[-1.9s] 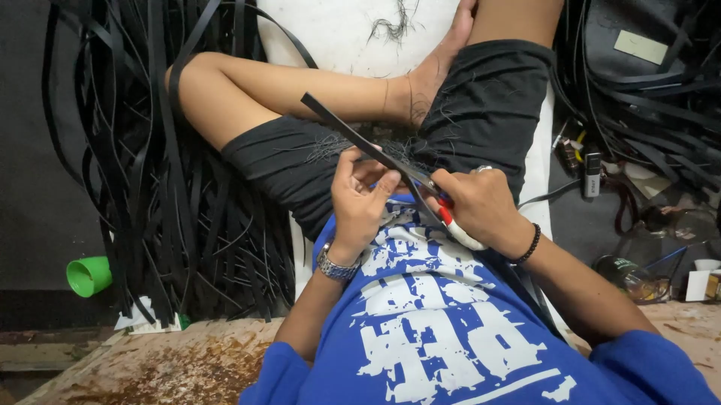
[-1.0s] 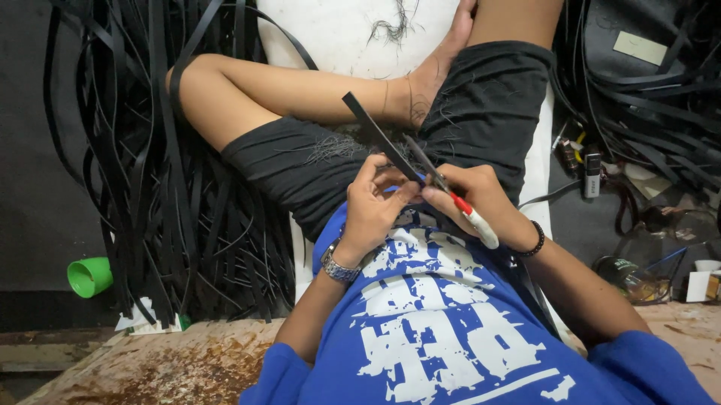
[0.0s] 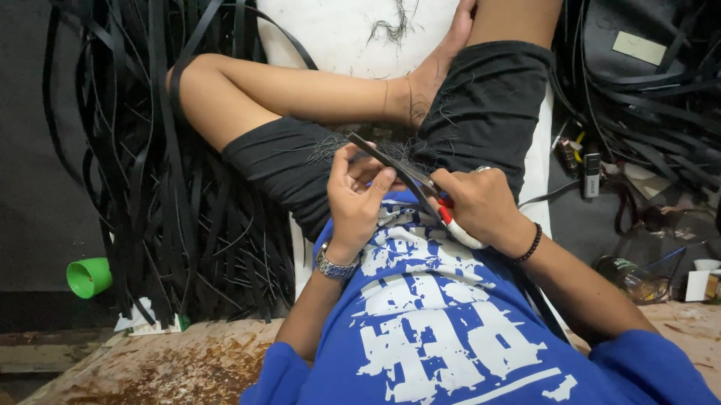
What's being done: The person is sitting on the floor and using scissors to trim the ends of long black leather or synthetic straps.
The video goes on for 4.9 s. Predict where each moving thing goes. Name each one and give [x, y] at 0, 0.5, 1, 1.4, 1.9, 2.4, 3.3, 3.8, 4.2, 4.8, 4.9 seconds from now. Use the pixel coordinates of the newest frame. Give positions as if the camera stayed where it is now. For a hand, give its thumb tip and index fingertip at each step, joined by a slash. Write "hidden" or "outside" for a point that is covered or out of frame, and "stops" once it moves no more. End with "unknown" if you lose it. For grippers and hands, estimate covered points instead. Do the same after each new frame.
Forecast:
red and white handled scissors: [439, 204] [440, 201] [435, 196] [440, 194] [481, 146] [490, 143] stops
long black strap: [406, 180] [413, 185] [422, 194] [426, 196] [424, 191] [420, 176] [397, 166] [431, 180] [386, 105] [336, 70] [340, 86]
left hand: [391, 171]/[369, 144] [402, 177]/[378, 140] [412, 185]/[395, 147] [419, 187]/[404, 149] [388, 164]/[382, 146] [394, 158]/[388, 145] [294, 137]/[269, 112] [229, 180]/[218, 163] [281, 224]/[288, 208] [343, 127]/[341, 115] [356, 128]/[354, 121]
right hand: [427, 196]/[442, 192] [431, 192]/[443, 187] [436, 185]/[438, 182] [433, 186]/[443, 179] [482, 164]/[492, 127] [443, 187]/[424, 175] [487, 217]/[472, 191] [632, 208]/[609, 179] [500, 252]/[487, 232] [448, 179]/[456, 141] [457, 104]/[468, 60]

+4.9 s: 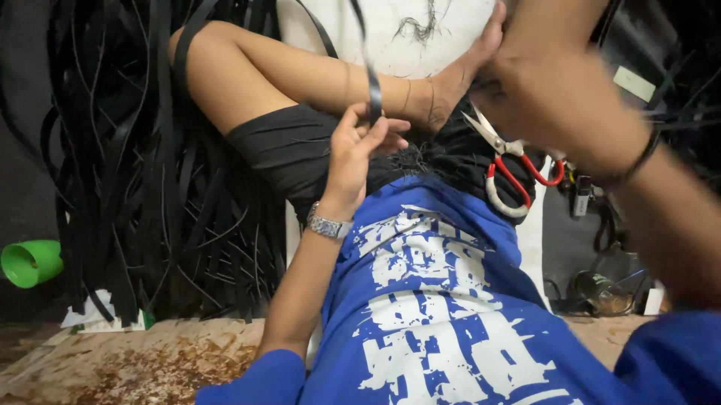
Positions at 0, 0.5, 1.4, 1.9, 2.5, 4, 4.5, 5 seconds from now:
red and white handled scissors: [509, 156] [499, 153] [446, 170] [462, 186] [452, 217] [451, 215] [449, 213] [463, 202]
long black strap: [371, 73] [426, 82] [419, 94] [368, 97] [364, 113] [380, 120] [378, 119] [394, 118]
left hand: [381, 119]/[378, 112] [411, 153]/[411, 146] [436, 167]/[432, 163] [402, 154]/[389, 137] [402, 168]/[383, 147] [418, 186]/[397, 159] [421, 188]/[400, 159] [418, 174]/[409, 150]
right hand: [480, 108]/[496, 66] [501, 184]/[505, 139] [426, 182]/[444, 143] [436, 196]/[450, 166] [429, 221]/[437, 193] [432, 213]/[444, 206] [430, 212]/[443, 206] [441, 200]/[441, 194]

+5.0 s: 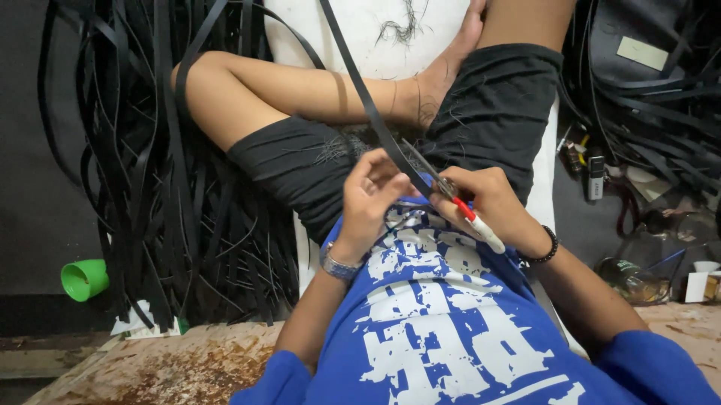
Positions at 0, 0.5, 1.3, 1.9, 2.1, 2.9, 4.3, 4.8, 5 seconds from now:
red and white handled scissors: [454, 199] [457, 216] [447, 215] [445, 213] [444, 212] [469, 195] [447, 210] [461, 198] [464, 208]
long black strap: [379, 124] [346, 129] [364, 130] [367, 130] [365, 130] [348, 131] [367, 133] stops
left hand: [408, 176]/[398, 153] [381, 168]/[362, 145] [409, 188]/[386, 160] [414, 192]/[389, 160] [413, 192]/[388, 159] [382, 162]/[361, 129] [420, 190]/[388, 143] [426, 191]/[396, 143] [390, 167]/[372, 129]
right hand: [434, 199]/[433, 193] [442, 218]/[447, 210] [437, 211]/[445, 209] [437, 207]/[445, 207] [437, 208]/[445, 207] [451, 197]/[454, 191] [435, 206]/[445, 202] [436, 195]/[444, 207] [440, 207]/[445, 209]

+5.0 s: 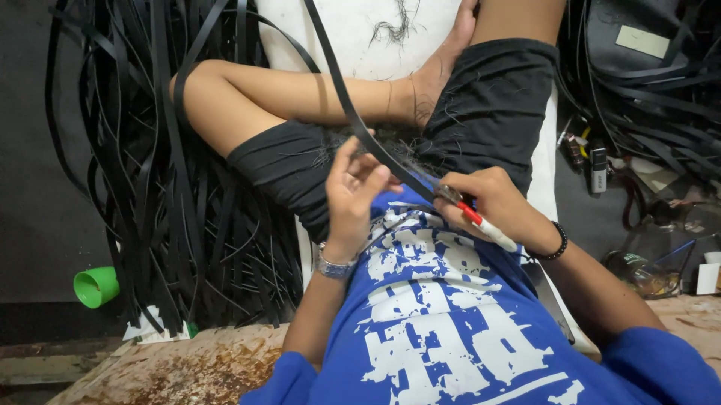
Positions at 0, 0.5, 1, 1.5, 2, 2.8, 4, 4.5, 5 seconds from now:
red and white handled scissors: [461, 206] [457, 212] [448, 211] [443, 209] [441, 207] [472, 196] [440, 206] [437, 203] [459, 209]
long black strap: [365, 137] [348, 136] [349, 136] [358, 136] [364, 138] [345, 139] [355, 140] [359, 142] [351, 139]
left hand: [386, 167]/[366, 130] [384, 174]/[347, 137] [393, 179]/[361, 143] [403, 186]/[371, 148] [408, 189]/[380, 151] [360, 156]/[338, 128] [395, 181]/[369, 151] [399, 185]/[373, 154] [346, 142]/[313, 120]
right hand: [436, 206]/[442, 207] [440, 211]/[454, 204] [437, 208]/[447, 202] [432, 204]/[445, 201] [435, 201]/[442, 200] [448, 195]/[448, 195] [435, 202]/[441, 200] [432, 199]/[436, 195] [437, 206]/[444, 205]

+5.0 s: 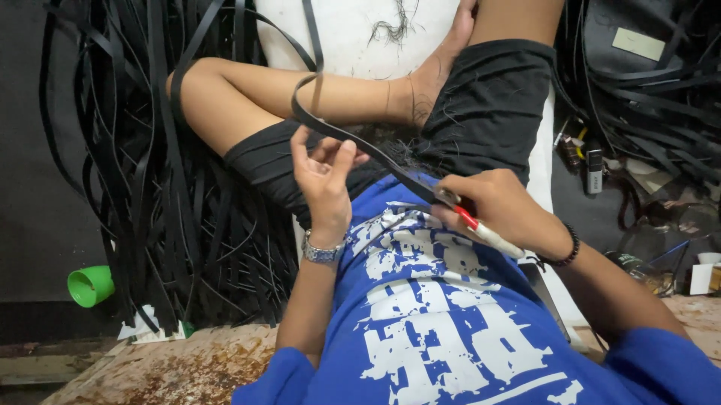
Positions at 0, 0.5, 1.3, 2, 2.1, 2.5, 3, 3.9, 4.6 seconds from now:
red and white handled scissors: [460, 210] [464, 209] [445, 210] [440, 209] [439, 208] [450, 199] [468, 195] [444, 209] [446, 203]
long black strap: [351, 139] [382, 142] [358, 144] [364, 143] [366, 143] [362, 145] [350, 143] [359, 145] [366, 145]
left hand: [347, 143]/[313, 120] [390, 163]/[384, 144] [390, 175]/[376, 161] [403, 189]/[376, 154] [405, 189]/[379, 154] [402, 188]/[375, 154] [369, 162]/[349, 134] [397, 182]/[369, 150] [402, 187]/[377, 152]

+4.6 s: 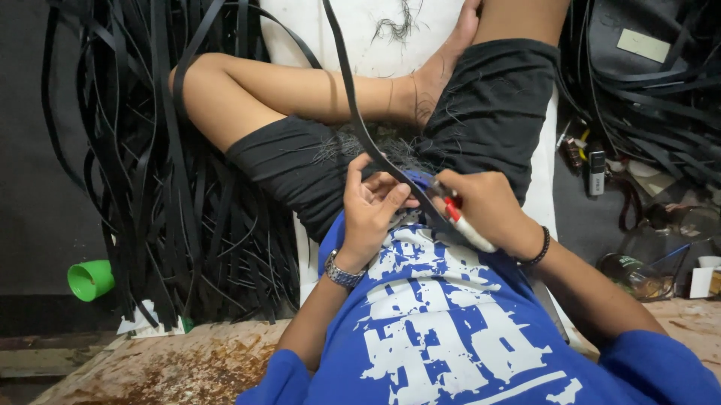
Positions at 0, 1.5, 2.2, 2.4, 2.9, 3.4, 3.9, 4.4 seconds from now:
red and white handled scissors: [447, 204] [442, 205] [455, 190] [451, 202] [451, 206] [443, 206] stops
long black strap: [368, 145] [369, 146] [378, 147] [383, 148] [362, 145] [371, 145] [375, 145] [376, 147]
left hand: [404, 187]/[379, 152] [405, 184]/[378, 151] [409, 187]/[386, 152] [405, 176]/[392, 149] [383, 164]/[365, 144] [401, 178]/[374, 141] [410, 185]/[385, 147] [416, 188]/[392, 148]
right hand: [433, 200]/[448, 195] [438, 199]/[440, 194] [433, 185]/[444, 191] [428, 199]/[437, 201] [438, 202]/[445, 196] [435, 203]/[444, 200] [434, 200]/[439, 199] [429, 196]/[448, 196]

